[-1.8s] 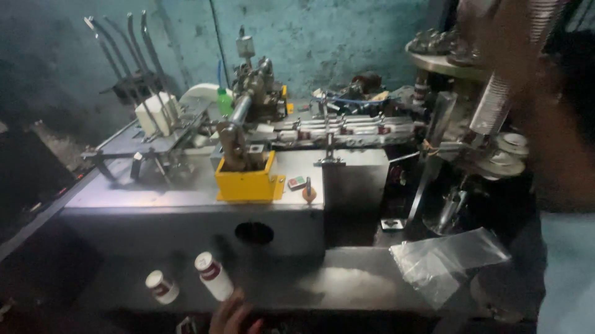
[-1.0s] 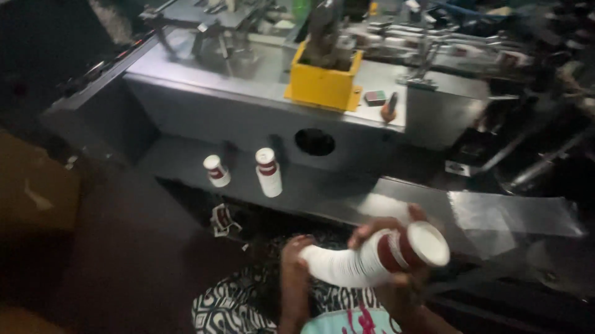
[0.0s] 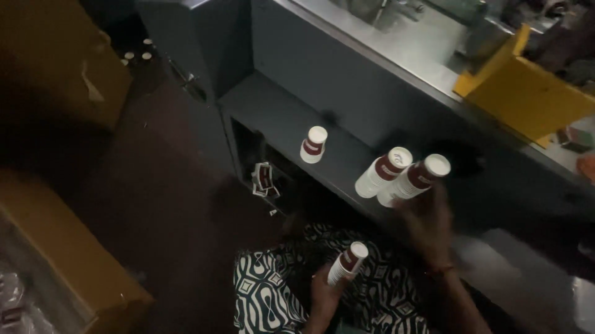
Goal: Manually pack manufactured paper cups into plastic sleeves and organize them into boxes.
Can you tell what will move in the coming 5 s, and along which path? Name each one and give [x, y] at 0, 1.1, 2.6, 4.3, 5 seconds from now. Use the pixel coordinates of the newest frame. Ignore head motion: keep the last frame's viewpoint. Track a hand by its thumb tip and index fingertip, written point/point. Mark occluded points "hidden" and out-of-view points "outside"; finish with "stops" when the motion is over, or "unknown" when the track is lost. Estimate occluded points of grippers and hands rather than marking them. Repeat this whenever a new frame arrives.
short stack of white and maroon paper cups: [313, 145] [313, 145] [321, 143] [470, 211] [470, 211]
stack of white and maroon paper cups: [347, 264] [396, 258] [442, 194] stops
left hand: [348, 270]/[342, 267] [394, 279]/[379, 251] [335, 157]/[315, 132] [372, 254]/[368, 248] [403, 223]/[378, 200]
right hand: [392, 202]/[419, 170] [390, 280]/[395, 243] [426, 234]/[435, 224] unknown

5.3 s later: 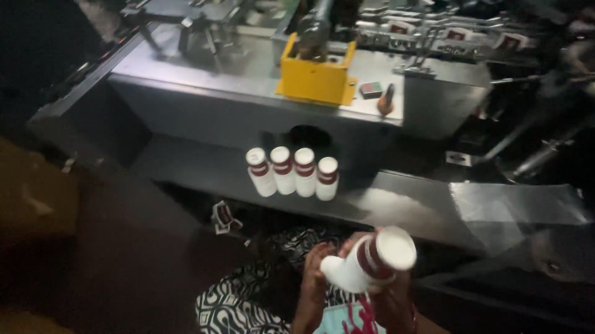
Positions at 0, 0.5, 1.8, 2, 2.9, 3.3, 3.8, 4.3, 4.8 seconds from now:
stack of white and maroon paper cups: [367, 263] [369, 193] [379, 179] [352, 218] [356, 180] [353, 173] stops
stack of white and maroon paper cups: hidden hidden hidden hidden hidden [371, 162] [347, 247] [380, 188] [371, 177]
small stack of a few paper cups: hidden [326, 270] [329, 248] [328, 251] [320, 266] [322, 263] [324, 267] stops
left hand: [319, 267]/[328, 249] [323, 279]/[319, 273] [315, 262]/[314, 255] [333, 253]/[333, 252] [311, 268]/[316, 272] [313, 266]/[319, 270] [345, 267]/[329, 247] [332, 281]/[318, 259] [334, 278]/[321, 260]
right hand: [365, 282]/[362, 243] [322, 231]/[334, 204] [322, 221]/[333, 194] [332, 249]/[339, 221] [349, 193]/[367, 158] [361, 181]/[373, 154] [340, 275]/[349, 240] [360, 206]/[378, 187] [360, 196]/[378, 175]

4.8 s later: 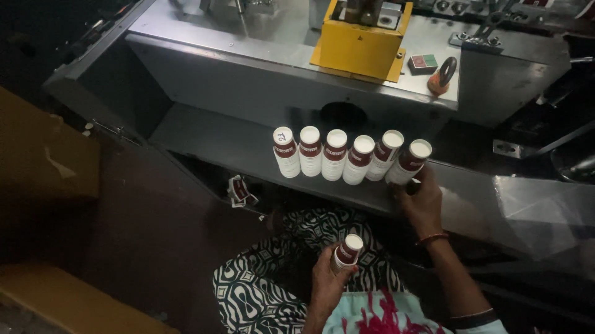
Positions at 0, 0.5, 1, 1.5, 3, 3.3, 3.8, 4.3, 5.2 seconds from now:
small stack of a few paper cups: [347, 252] [375, 244] [362, 251] [456, 175] stops
clear plastic sleeve: hidden hidden hidden hidden [587, 208] outside [413, 264] [406, 272] [392, 309]
left hand: [357, 267]/[344, 247] [388, 258]/[376, 239] [373, 263]/[360, 241] [395, 280]/[390, 253] [384, 256]/[381, 242] [372, 258]/[371, 251] [421, 266]/[410, 261] [417, 289]/[420, 279] [382, 298]/[376, 300]
right hand: [393, 184]/[416, 162] [401, 215]/[407, 195] [408, 229]/[428, 199] [447, 185]/[473, 166] [547, 196]/[548, 195] outside [431, 262]/[428, 254] [415, 273]/[419, 239] [399, 302]/[403, 305]

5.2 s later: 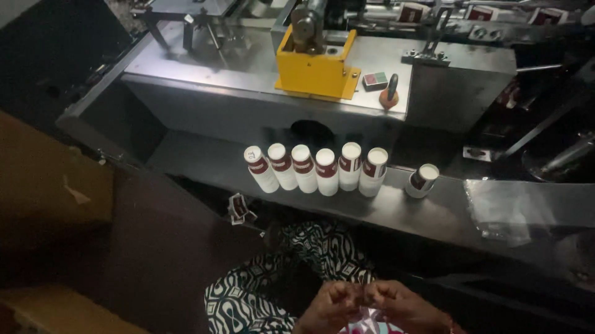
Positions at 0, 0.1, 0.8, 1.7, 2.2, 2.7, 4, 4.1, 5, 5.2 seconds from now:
stack of white and maroon paper cups: [373, 173] [373, 173] [365, 215] [367, 271] hidden hidden hidden hidden hidden hidden
clear plastic sleeve: [365, 311] [365, 300] [359, 219] [366, 269] hidden hidden hidden hidden hidden hidden
clear plastic sleeve: hidden hidden hidden hidden hidden [540, 204] [510, 206] [393, 245] [347, 271] [349, 277]
left hand: [355, 301]/[350, 303] [351, 290]/[352, 292] [358, 222]/[352, 209] [349, 263]/[346, 249] unknown
right hand: [372, 304]/[377, 307] [375, 283]/[381, 287] [373, 209]/[375, 198] [353, 270]/[350, 234] [483, 217]/[490, 213] [520, 208]/[530, 203] [477, 197]/[465, 197] [412, 238]/[400, 239] [360, 273]/[356, 269] [364, 274]/[362, 267]

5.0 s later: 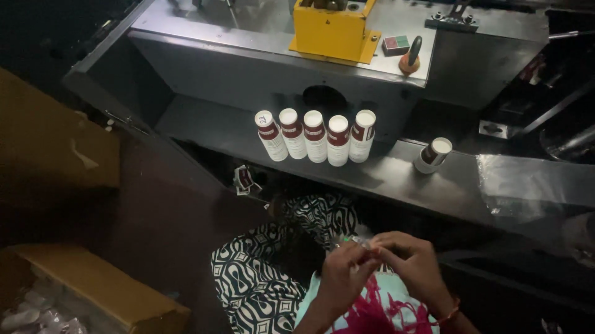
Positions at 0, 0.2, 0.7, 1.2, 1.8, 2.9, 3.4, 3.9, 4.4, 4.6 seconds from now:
stack of white and maroon paper cups: [362, 136] [362, 136] [362, 136] [362, 136] [359, 146] [371, 249] hidden hidden hidden hidden
clear plastic sleeve: [364, 249] [366, 254] [364, 272] [363, 282] [360, 137] [372, 246] hidden hidden hidden hidden
clear plastic sleeve: hidden hidden hidden hidden hidden hidden hidden [538, 197] [358, 263] [355, 258]
left hand: [380, 262]/[373, 254] [358, 251]/[350, 255] [362, 258]/[361, 245] [350, 259]/[353, 258] [344, 136]/[345, 135] [359, 233]/[357, 228] unknown
right hand: [377, 251]/[373, 247] [381, 253]/[379, 246] [375, 258]/[368, 244] [372, 258]/[372, 264] [357, 114]/[358, 111] [364, 242]/[359, 212] [476, 191]/[480, 190] [542, 194]/[540, 197] [363, 259]/[359, 253] [371, 244]/[355, 240]

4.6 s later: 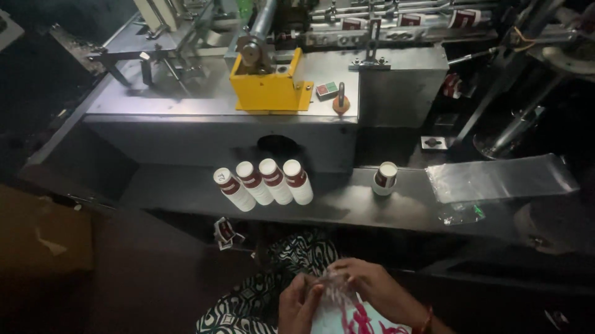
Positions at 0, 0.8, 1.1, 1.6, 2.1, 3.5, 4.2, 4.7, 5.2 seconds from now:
short stack of white and maroon paper cups: [298, 182] [298, 182] [298, 182] [298, 182] [298, 182] [305, 265] [327, 289] hidden hidden
clear plastic sleeve: [337, 295] [340, 262] [340, 293] [343, 298] [335, 321] [307, 263] [327, 286] hidden hidden
left hand: [321, 284]/[318, 292] [343, 292]/[320, 281] [342, 298]/[337, 288] [333, 291]/[332, 278] [328, 312]/[326, 312] [301, 249]/[300, 246] [306, 257]/[304, 251] unknown
right hand: [347, 277]/[331, 276] [342, 287]/[341, 284] [340, 289]/[335, 283] [341, 285]/[322, 256] [338, 315]/[342, 320] [310, 267]/[311, 266] [321, 283]/[316, 246] [401, 215]/[401, 211] [465, 190]/[471, 194]

